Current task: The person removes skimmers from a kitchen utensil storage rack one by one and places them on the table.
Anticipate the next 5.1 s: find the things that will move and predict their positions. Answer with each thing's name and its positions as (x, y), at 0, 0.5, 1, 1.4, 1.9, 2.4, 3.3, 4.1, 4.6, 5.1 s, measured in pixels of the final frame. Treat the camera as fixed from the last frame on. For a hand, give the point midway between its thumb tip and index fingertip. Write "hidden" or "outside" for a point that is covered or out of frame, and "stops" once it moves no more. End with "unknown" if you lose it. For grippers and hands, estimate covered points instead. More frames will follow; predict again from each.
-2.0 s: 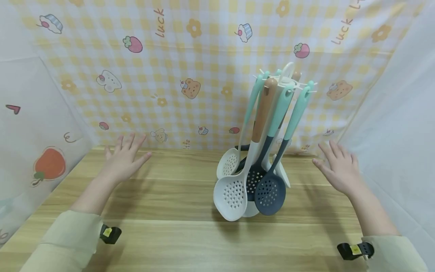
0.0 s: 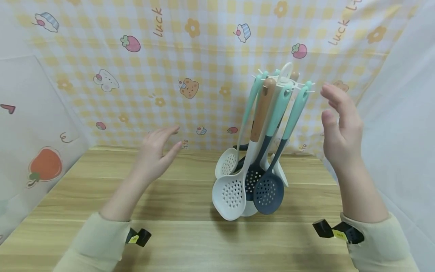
white skimmer with wooden handle: (249, 156) (249, 156) (249, 156) (249, 156) (249, 156) (249, 156) (249, 158) (248, 158) (246, 158) (240, 157)
left hand: (178, 135) (195, 140) (212, 147) (225, 154) (239, 162) (245, 168) (247, 169) (246, 168) (244, 167) (238, 167)
right hand: (325, 98) (319, 89) (315, 78) (315, 77) (305, 84) (301, 87) (299, 89) stops

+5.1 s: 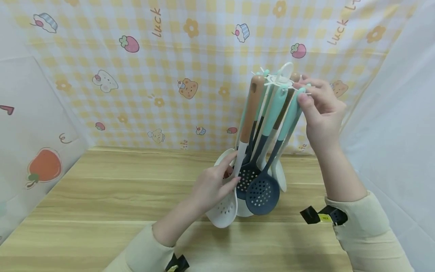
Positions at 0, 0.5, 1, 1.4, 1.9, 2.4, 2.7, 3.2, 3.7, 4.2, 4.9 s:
white skimmer with wooden handle: (239, 157) (234, 158) (222, 156) (212, 157) (198, 161) (191, 164) (192, 168) (192, 176) (193, 181) (195, 189) (196, 196)
left hand: (237, 167) (232, 167) (222, 166) (210, 166) (194, 170) (187, 174) (188, 179) (187, 185) (190, 191) (192, 197) (195, 204)

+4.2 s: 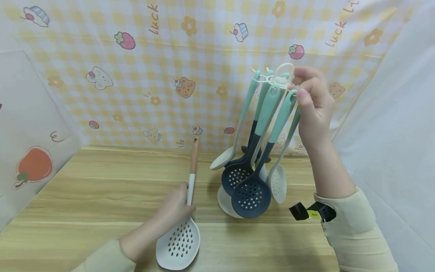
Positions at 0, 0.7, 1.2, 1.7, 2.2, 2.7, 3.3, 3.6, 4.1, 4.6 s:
white skimmer with wooden handle: (191, 190) (192, 197) (194, 198) (194, 201) (195, 201) (196, 203) stops
left hand: (189, 198) (191, 205) (192, 206) (193, 212) (193, 212) (194, 213) (193, 213) (193, 213) (193, 212) (194, 203)

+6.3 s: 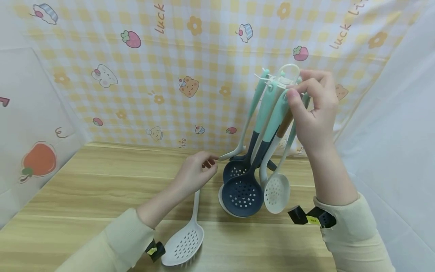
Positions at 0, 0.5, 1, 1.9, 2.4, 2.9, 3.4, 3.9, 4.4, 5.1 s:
dark skimmer with mint handle: (254, 138) (254, 138) (254, 138) (254, 138) (251, 139) (250, 140) (249, 139) (244, 138) (241, 137) (226, 138)
left hand: (215, 163) (224, 154) (233, 147) (247, 148) (247, 152) (246, 153) (245, 153) (243, 152) (240, 150) (226, 148)

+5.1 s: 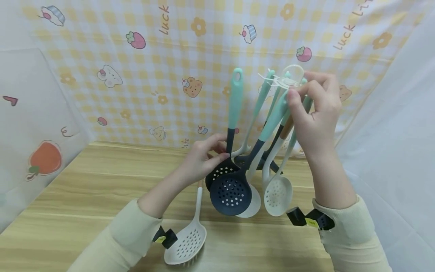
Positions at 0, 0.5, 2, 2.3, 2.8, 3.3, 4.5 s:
dark skimmer with mint handle: (230, 137) (215, 135) (181, 153) (177, 160) (171, 169) (168, 177) (163, 190)
left hand: (229, 148) (213, 146) (177, 160) (173, 166) (167, 174) (163, 182) (159, 193)

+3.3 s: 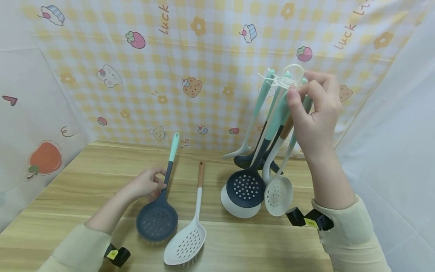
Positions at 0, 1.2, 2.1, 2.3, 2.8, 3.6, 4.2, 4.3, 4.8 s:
dark skimmer with mint handle: (167, 178) (163, 190) (162, 195) stops
left hand: (163, 182) (158, 194) (158, 197) (157, 198) (156, 200) (156, 183) (162, 164) (165, 163) (187, 162)
right hand: (294, 95) (294, 95) (293, 95) (294, 95) (294, 95) (290, 94) (280, 87) stops

